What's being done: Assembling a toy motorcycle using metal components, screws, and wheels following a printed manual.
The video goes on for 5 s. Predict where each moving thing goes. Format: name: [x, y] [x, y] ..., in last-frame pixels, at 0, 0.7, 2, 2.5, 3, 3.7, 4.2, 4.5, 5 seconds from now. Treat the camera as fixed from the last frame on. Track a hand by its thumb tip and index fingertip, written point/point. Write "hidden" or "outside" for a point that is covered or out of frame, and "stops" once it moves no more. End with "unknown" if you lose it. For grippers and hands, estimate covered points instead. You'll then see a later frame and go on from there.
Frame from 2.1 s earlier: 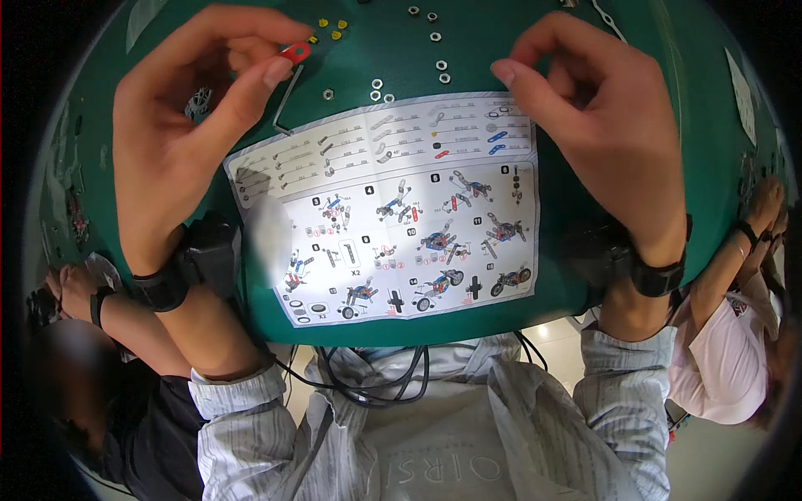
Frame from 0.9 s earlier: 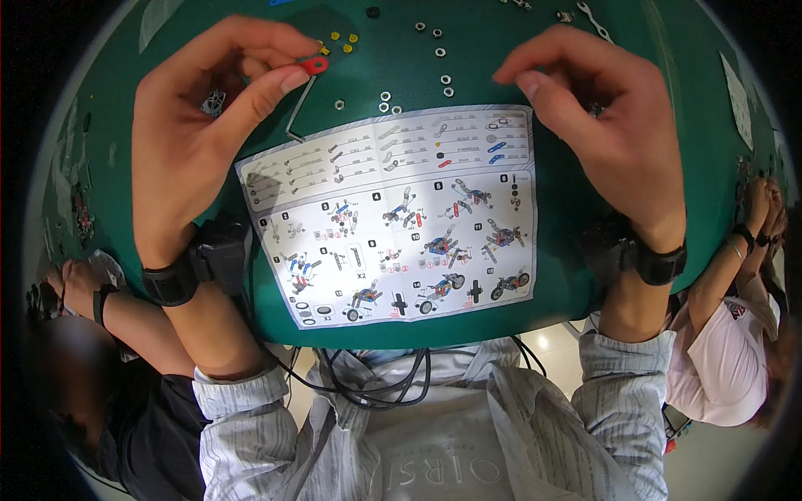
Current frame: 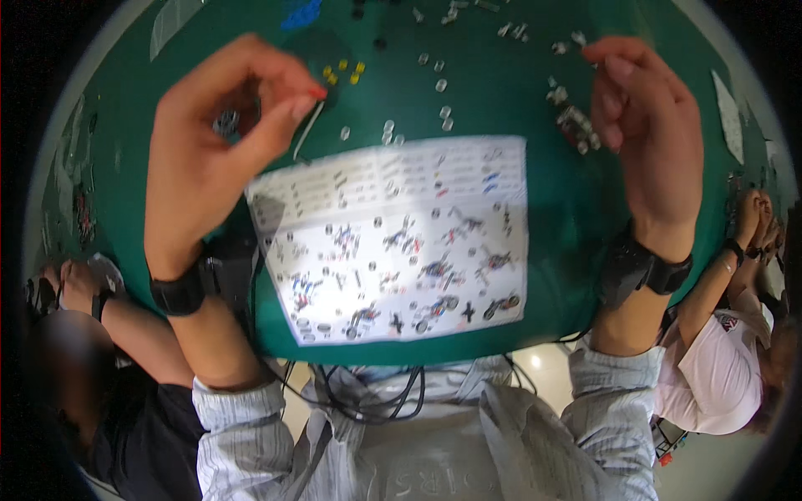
small red perforated strip: [320, 93] [315, 84] [354, 80] [376, 71] [401, 61] [389, 64] [475, 31] [526, 20] [530, 14]
small silver screw: hidden hidden [457, 47] [393, 72] [395, 67] [388, 56] [399, 50] hidden hidden
left hand: [302, 111]/[298, 98] [297, 102]/[298, 84] [322, 106]/[327, 87] [358, 94]/[367, 62] [361, 98]/[368, 65] [363, 90]/[355, 69] [364, 97]/[360, 70] [312, 66]/[310, 51] [319, 81]/[314, 71]
right hand: [607, 66]/[576, 55] [551, 29]/[551, 20] [475, 51]/[476, 36] [429, 86]/[431, 78] [435, 78]/[429, 73] [410, 64]/[415, 38] [422, 66]/[420, 33] [558, 11]/outside [571, 9]/outside

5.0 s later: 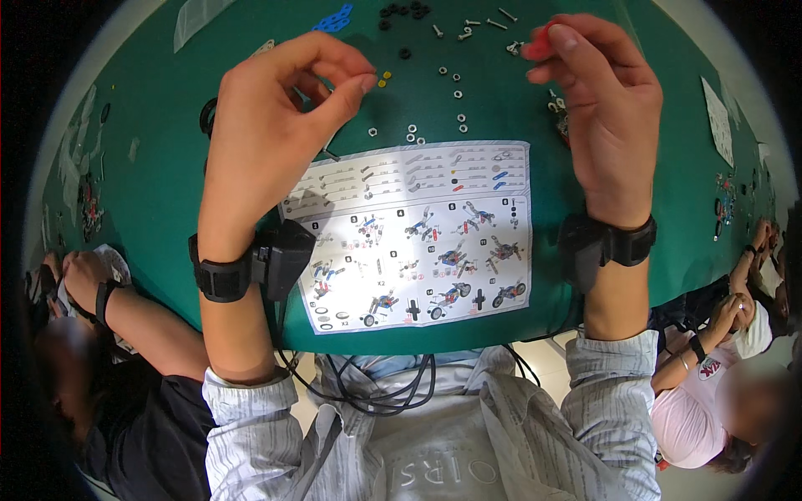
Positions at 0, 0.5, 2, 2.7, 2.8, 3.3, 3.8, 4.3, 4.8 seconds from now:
small red perforated strip: [540, 44] [536, 47] [582, 42] [655, 57] [655, 57] [652, 56] [508, 90] hidden hidden
partly built metal motorcycle frame: [560, 118] [560, 118] [560, 118] [560, 118] [560, 118] [580, 138] [472, 101] [458, 100] [466, 94]
left hand: [361, 87]/[356, 78] [368, 91]/[365, 82] [365, 88]/[362, 80] [539, 140]/[536, 126] [545, 140]/[543, 127] [566, 128]/[574, 115] [442, 93]/[444, 75] [430, 109]/[433, 81] [447, 115]/[443, 90]
right hand: [573, 41]/[555, 20] [564, 42]/[550, 21] [611, 41]/[593, 20] [676, 51]/[669, 45] [678, 52]/[671, 46] [675, 53]/[660, 38] [526, 70]/[512, 61] [475, 88]/[471, 81] [488, 82]/[489, 73]

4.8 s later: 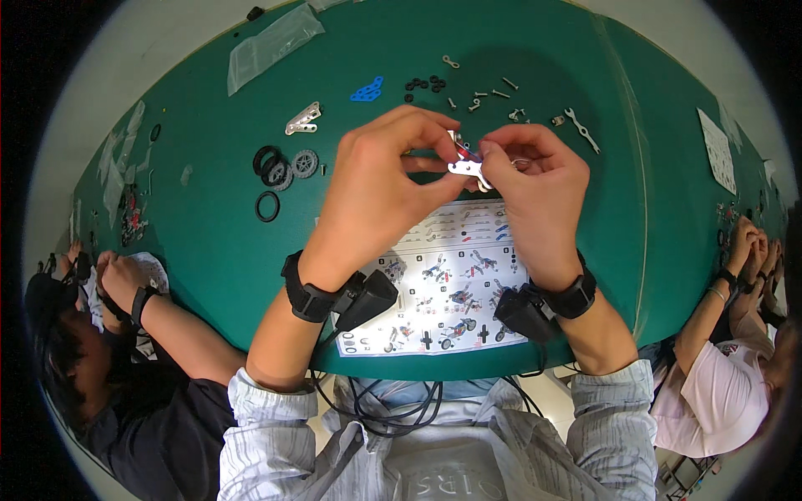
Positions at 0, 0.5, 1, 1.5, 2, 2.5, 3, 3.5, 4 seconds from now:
small red perforated strip: hidden hidden [500, 155] [483, 153] [477, 157] [479, 160] [476, 154] [476, 159] hidden
partly built metal motorcycle frame: [467, 160] [477, 171] [459, 107] [472, 115] [479, 120] [481, 121] [473, 125] stops
small silver screw: hidden hidden [501, 151] [480, 154] [475, 157] hidden hidden hidden hidden
left hand: [454, 178]/[450, 158] [461, 148]/[459, 137] [430, 124]/[424, 113] [436, 125]/[429, 117] [441, 133]/[431, 121] [445, 133]/[439, 121] [446, 143]/[439, 131] stops
right hand: [485, 149]/[486, 141] [489, 150]/[495, 138] [499, 165]/[508, 146] [486, 167]/[513, 141] [486, 171]/[512, 140] [489, 163]/[503, 119] [483, 158]/[487, 140] [482, 162]/[486, 150] [481, 157]/[479, 144]

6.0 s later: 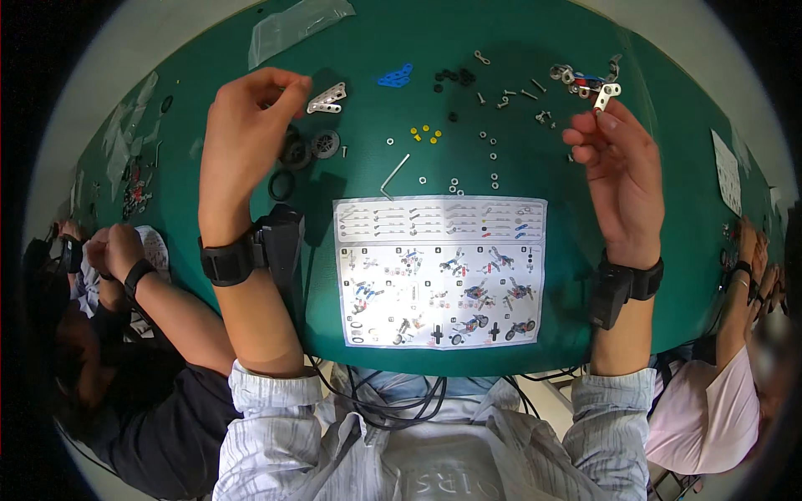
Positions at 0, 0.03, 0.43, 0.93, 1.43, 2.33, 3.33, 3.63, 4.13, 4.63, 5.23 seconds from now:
partly built metal motorcycle frame: [589, 81] [591, 81] [620, 80] [622, 80] [612, 77] [638, 74] [622, 70] [618, 69] [614, 67] [618, 69] hidden
left hand: [306, 83]/[302, 91] [303, 83]/[299, 91] [310, 83]/[303, 89] [420, 256]/[413, 231] [423, 241]/[410, 214] [428, 195]/[430, 184] [424, 172]/[424, 167] [423, 178]/[420, 178] [421, 175]/[416, 172] [413, 172]/[412, 165] [410, 173]/[408, 164]
right hand: [609, 119]/[585, 102] [612, 118]/[587, 102] [638, 118]/[613, 99] [643, 116]/[620, 99] [635, 111]/[609, 95] [659, 110]/[636, 93] [640, 100]/[623, 99] [640, 104]/[617, 88] [638, 106]/[616, 89] [642, 108]/[617, 90] [632, 102]/[610, 100]

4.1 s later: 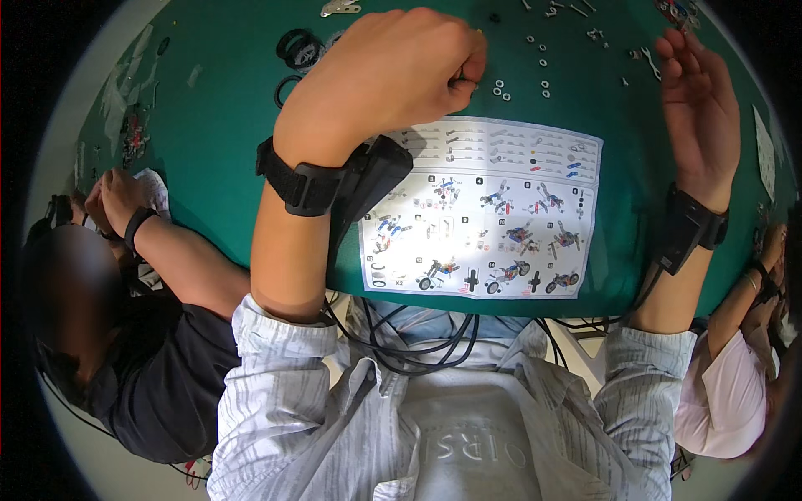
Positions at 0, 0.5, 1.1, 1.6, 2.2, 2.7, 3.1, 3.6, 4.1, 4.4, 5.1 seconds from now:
left hand: [464, 77]/[459, 74] [454, 74]/[452, 67] [450, 75]/[448, 66] [450, 71]/[445, 62] [441, 70]/[447, 57] [468, 82]/[468, 68] [461, 82]/[466, 69] [463, 79]/[463, 70] [453, 86]/[456, 73] [513, 69]/[510, 56] [536, 22]/[542, 39]
right hand: [702, 58]/[679, 34] [706, 60]/[681, 36] [704, 48]/[682, 38] [712, 53]/[690, 42] [709, 62]/[685, 39] [699, 43]/[680, 36] [698, 44]/[678, 36] [696, 45]/[678, 39] [694, 43]/[676, 38] [669, 34]/[648, 29] [591, 39]/[571, 28]

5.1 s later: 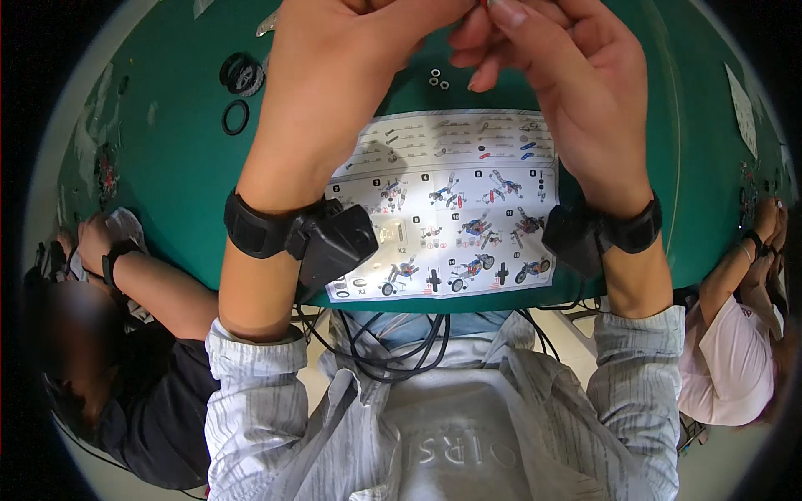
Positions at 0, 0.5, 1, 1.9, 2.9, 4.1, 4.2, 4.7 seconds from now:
left hand: outside/[456, 16] outside/[483, 2] outside [491, 8]/[489, 5] [477, 1]/[469, 11] [486, 25]/[471, 18] [485, 26]/[465, 20] [480, 36]/[467, 28]
right hand: [505, 2]/outside outside outside outside [508, 4]/outside [514, 23]/[511, 4] [518, 20]/[515, 2] [512, 27]/[508, 6]

